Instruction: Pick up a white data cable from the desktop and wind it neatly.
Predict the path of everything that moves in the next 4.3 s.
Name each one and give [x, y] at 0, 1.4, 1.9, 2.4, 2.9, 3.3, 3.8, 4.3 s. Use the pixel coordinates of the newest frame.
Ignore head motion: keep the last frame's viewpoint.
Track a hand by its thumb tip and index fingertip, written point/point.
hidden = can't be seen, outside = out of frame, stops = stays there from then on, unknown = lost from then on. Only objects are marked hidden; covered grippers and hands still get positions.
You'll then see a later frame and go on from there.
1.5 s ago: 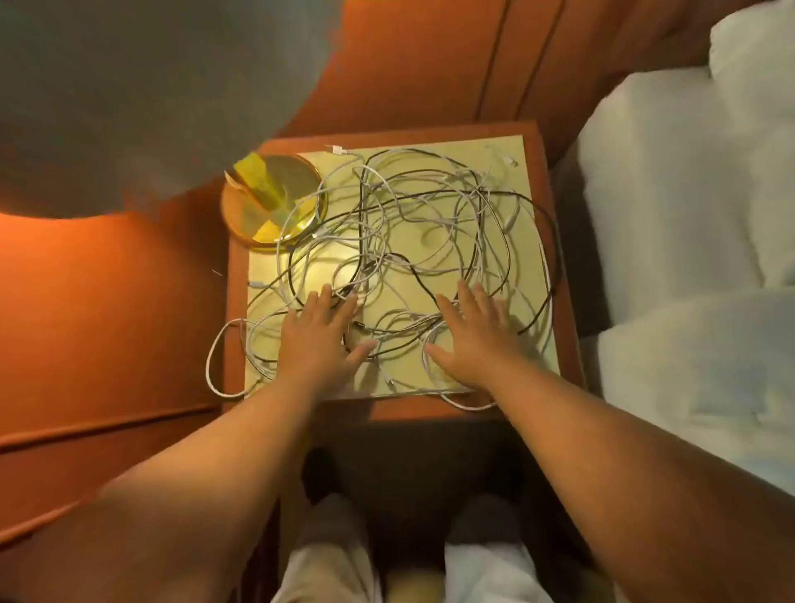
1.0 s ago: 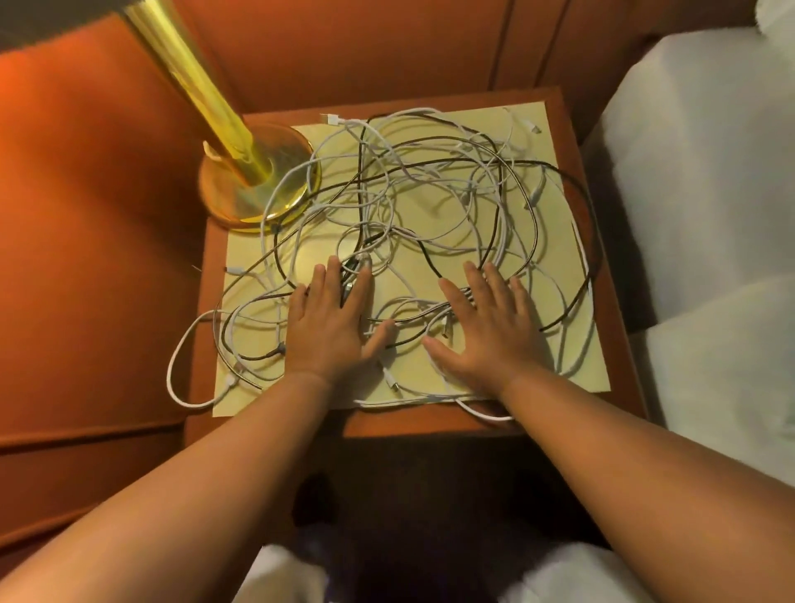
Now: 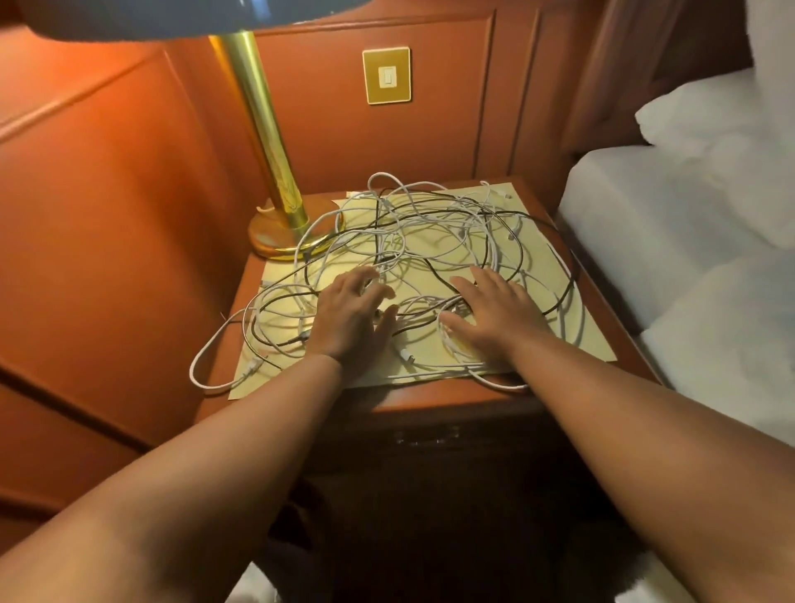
white data cable: hidden [480, 265] [484, 275] [486, 305] [478, 300] [490, 285] [486, 278] [484, 279]
left hand: [391, 308]/[388, 297] [460, 275]/[477, 302] [432, 260]/[459, 280] [444, 310]/[462, 325] [454, 319]/[462, 297] [463, 279]/[478, 282] [466, 264]/[476, 282] [450, 247]/[461, 255]
right hand: [445, 311]/[455, 274] [511, 276]/[509, 220] [519, 259]/[499, 260] [529, 290]/[505, 282] [514, 277]/[488, 286] [510, 285]/[498, 290] [495, 283]/[491, 290] [502, 288]/[493, 293]

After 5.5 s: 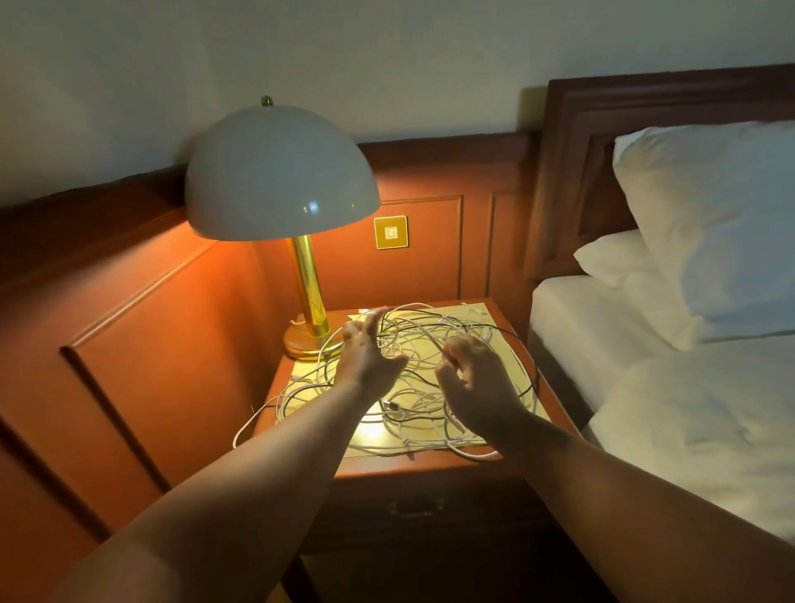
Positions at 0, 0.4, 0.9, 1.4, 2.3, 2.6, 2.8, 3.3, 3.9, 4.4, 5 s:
white data cable: [425, 336] [423, 381] [435, 421] [448, 385] [441, 385] [432, 400] [431, 446] [431, 368] [470, 429] [467, 509] [391, 511]
left hand: [407, 352]/[385, 310] [418, 406]/[418, 403] [432, 387]/[419, 379] [390, 340]/[392, 339] [374, 391]/[383, 357] [387, 386]/[384, 372] [396, 373]/[393, 363] [363, 341]/[354, 339] [381, 285]/[389, 287] [420, 341]/[442, 336] [383, 347]/[405, 403]
right hand: [442, 357]/[451, 371] [437, 324]/[421, 335] [421, 402]/[426, 397] [461, 342]/[450, 354] [482, 336]/[462, 352] [457, 361]/[441, 373] [420, 392]/[416, 403] [453, 321]/[443, 341] [424, 419]/[444, 420] [456, 388]/[442, 431] [420, 391]/[465, 417]

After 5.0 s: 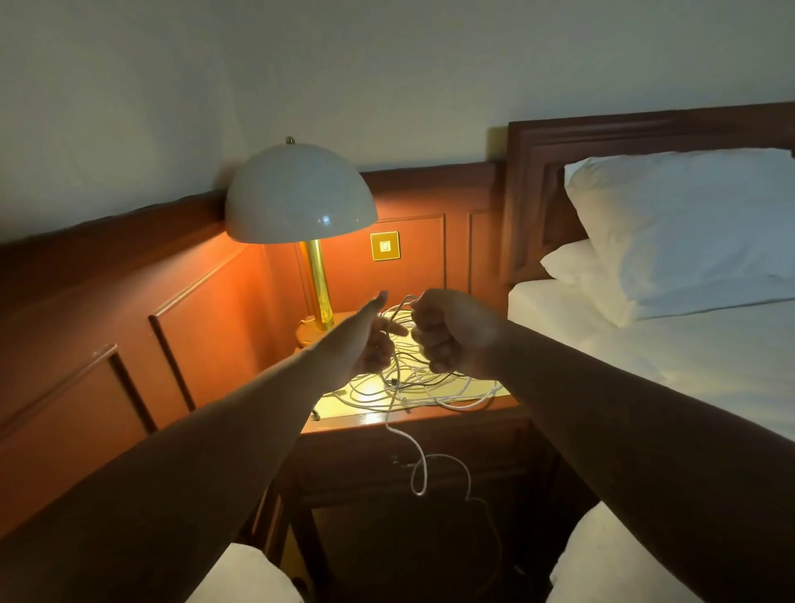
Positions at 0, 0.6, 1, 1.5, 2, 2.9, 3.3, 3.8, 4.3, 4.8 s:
white data cable: [397, 398] [396, 429] [357, 475] [419, 411] [391, 450] [416, 400] [384, 432] [403, 427] [415, 398] [407, 416]
left hand: [388, 299]/[404, 338] [414, 372]/[429, 385] [392, 403]/[386, 407] [414, 427]/[426, 439] [397, 406]/[392, 402] [415, 431]/[422, 435] [406, 406]/[400, 407] [404, 392]/[415, 404] [414, 422]/[420, 415] [406, 405]/[399, 410]
right hand: [414, 314]/[441, 321] [406, 288]/[390, 306] [391, 412]/[383, 434] [412, 370]/[391, 380] [390, 390]/[390, 428] [400, 370]/[390, 372] [395, 386]/[407, 420] [400, 387]/[396, 402] [401, 401]/[386, 387] [399, 388]/[408, 421]

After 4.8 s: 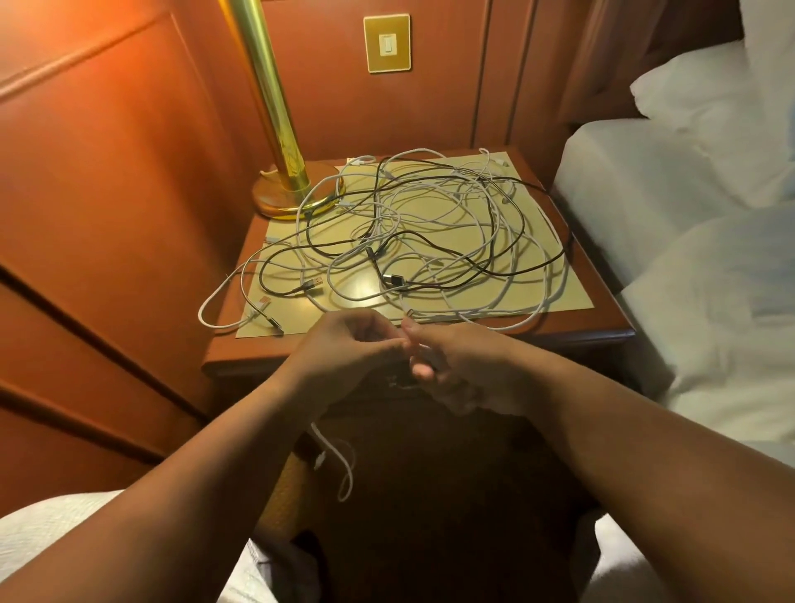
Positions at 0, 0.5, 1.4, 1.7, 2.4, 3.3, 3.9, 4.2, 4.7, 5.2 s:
white data cable: [416, 361] [423, 324] [417, 350] [435, 314] [413, 353] [408, 334] [435, 338] [432, 337] [421, 342] [447, 321]
left hand: [415, 341]/[403, 347] [424, 328]/[437, 355] [406, 300]/[419, 336] [424, 334]/[434, 367] [429, 351]/[440, 322] [390, 294]/[388, 322] [416, 330]/[412, 336] [402, 304]/[432, 347] [422, 363]/[427, 353] [398, 327]/[417, 333]
right hand: [405, 312]/[418, 373] [431, 274]/[401, 310] [423, 292]/[448, 326] [416, 282]/[408, 325] [406, 304]/[428, 366] [426, 282]/[396, 298] [439, 285]/[439, 303] [443, 278]/[435, 301] [423, 285]/[425, 303] [453, 264]/[455, 288]

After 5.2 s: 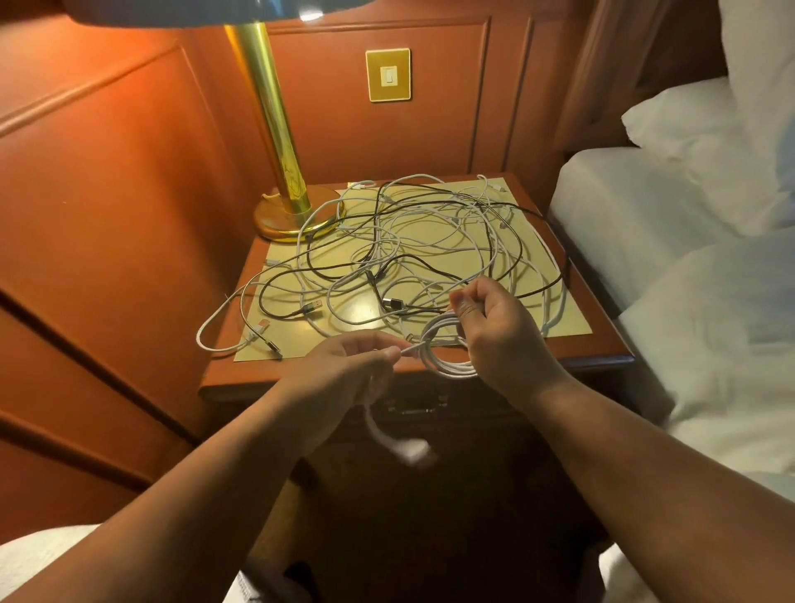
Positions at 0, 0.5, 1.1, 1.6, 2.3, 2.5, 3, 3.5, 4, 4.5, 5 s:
white data cable: [447, 348] [445, 346] [410, 342] [401, 350] [425, 353] [433, 368] [403, 400] [427, 364] [520, 313] [578, 307] [599, 318]
left hand: [398, 354]/[417, 360] [408, 350]/[412, 354] [400, 350]/[379, 327] [405, 380]/[396, 319] [407, 365]/[408, 366] [403, 366]/[404, 361] [380, 380]/[359, 352] [395, 351]/[389, 319] [503, 315]/[514, 268] [546, 296]/[560, 284] [543, 308]/[539, 293]
right hand: [453, 291]/[455, 315] [471, 300]/[461, 318] [420, 321]/[406, 321] [415, 330]/[405, 342] [448, 347]/[423, 351] [454, 346]/[422, 351] [418, 383]/[394, 373] [448, 348]/[420, 357] [509, 337]/[499, 327] [586, 294]/[578, 306] [609, 294]/[605, 308]

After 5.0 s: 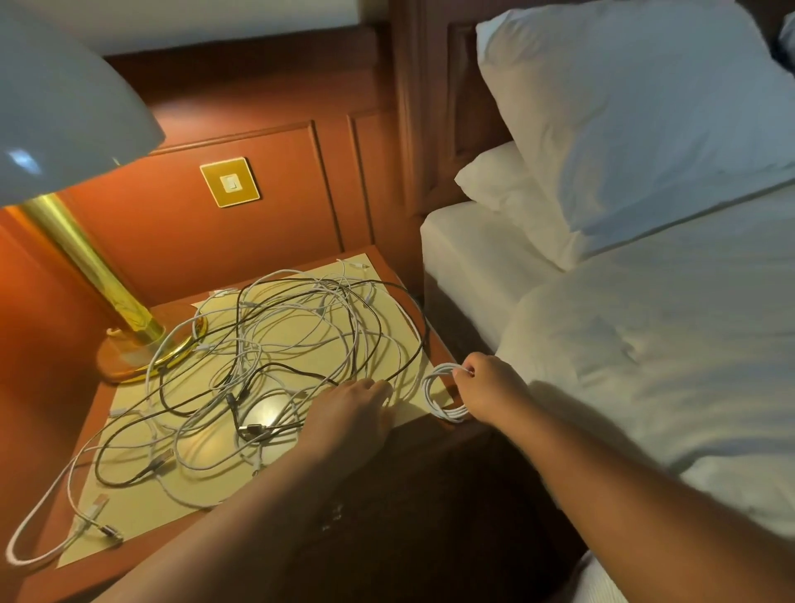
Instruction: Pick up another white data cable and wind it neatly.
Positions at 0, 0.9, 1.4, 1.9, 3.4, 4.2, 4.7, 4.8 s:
white data cable: [448, 393] hidden hidden hidden [419, 394] stops
white data cable: hidden [340, 373] [323, 396] [318, 397] [315, 386] [337, 411] [341, 421] [331, 411]
left hand: [397, 396]/[396, 378] [343, 398]/[333, 365] [304, 416]/[302, 416] [305, 405]/[303, 391] [321, 410]/[313, 381] [326, 412]/[320, 380] stops
right hand: [457, 361]/[460, 373] [356, 349]/[340, 372] [352, 331]/[341, 350] [275, 433]/[303, 417] [302, 411]/[319, 414] [312, 374]/[318, 390] [297, 420]/[309, 437] [301, 422]/[319, 434]

